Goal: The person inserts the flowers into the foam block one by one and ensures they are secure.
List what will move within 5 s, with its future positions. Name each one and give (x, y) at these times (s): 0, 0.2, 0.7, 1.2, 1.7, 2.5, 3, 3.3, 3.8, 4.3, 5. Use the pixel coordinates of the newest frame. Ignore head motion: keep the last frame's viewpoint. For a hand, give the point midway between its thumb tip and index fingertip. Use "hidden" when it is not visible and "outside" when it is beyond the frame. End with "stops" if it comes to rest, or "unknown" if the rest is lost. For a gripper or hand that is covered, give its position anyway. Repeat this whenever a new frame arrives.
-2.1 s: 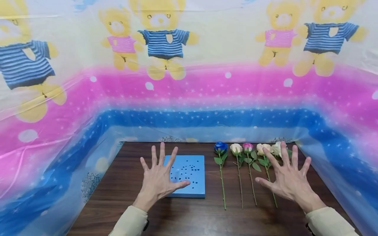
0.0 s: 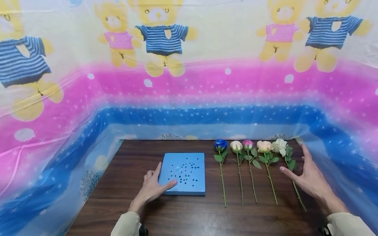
right hand: (284, 153) (285, 154) (286, 155) (289, 157) (290, 161) (285, 170) (283, 175) (282, 178) (283, 178) (284, 179) (286, 173)

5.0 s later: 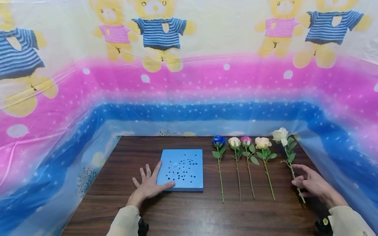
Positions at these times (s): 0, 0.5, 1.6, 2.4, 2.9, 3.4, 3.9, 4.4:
white rose: (288, 155) (289, 144) (290, 119) (271, 109) (250, 103) (234, 100) (218, 99) (206, 97)
right hand: (284, 170) (282, 162) (277, 143) (257, 134) (238, 129) (225, 126) (211, 125) (200, 124)

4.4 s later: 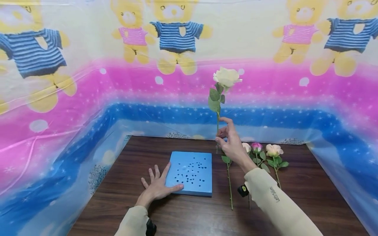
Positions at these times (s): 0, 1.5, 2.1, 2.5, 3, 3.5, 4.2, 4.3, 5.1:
white rose: (220, 101) (192, 107) (189, 112) (186, 115) (183, 118) (180, 120) (178, 122) (177, 122) (172, 126)
right hand: (212, 127) (187, 131) (183, 135) (181, 138) (178, 141) (177, 143) (175, 143) (175, 144) (172, 147)

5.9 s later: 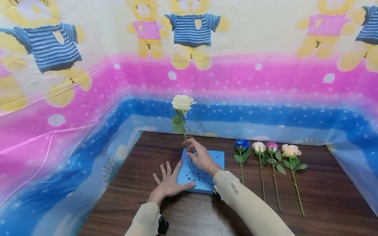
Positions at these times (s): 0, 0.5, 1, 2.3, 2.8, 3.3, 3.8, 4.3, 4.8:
right hand: (181, 147) (183, 144) (189, 139) (222, 124) (240, 120) (259, 119) (282, 121) (300, 127) (306, 135)

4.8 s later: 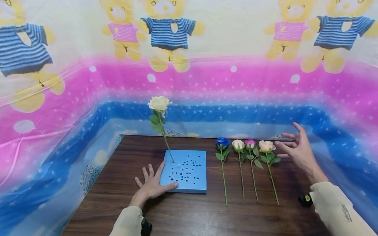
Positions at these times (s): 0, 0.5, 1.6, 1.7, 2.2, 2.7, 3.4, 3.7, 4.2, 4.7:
right hand: (277, 131) (276, 145) (267, 169) (267, 170) (263, 173) (262, 174) (263, 173) stops

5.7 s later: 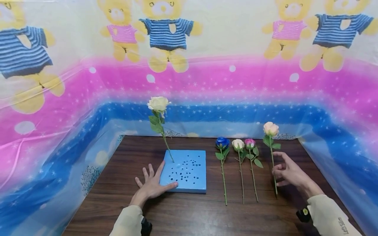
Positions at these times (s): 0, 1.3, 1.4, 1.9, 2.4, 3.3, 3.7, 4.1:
peach rose: (272, 151) (272, 121) (272, 118) (266, 111) (250, 109) (222, 111) (213, 112) (202, 116)
right hand: (265, 160) (262, 135) (261, 133) (255, 128) (241, 125) (215, 126) (206, 127) (196, 130)

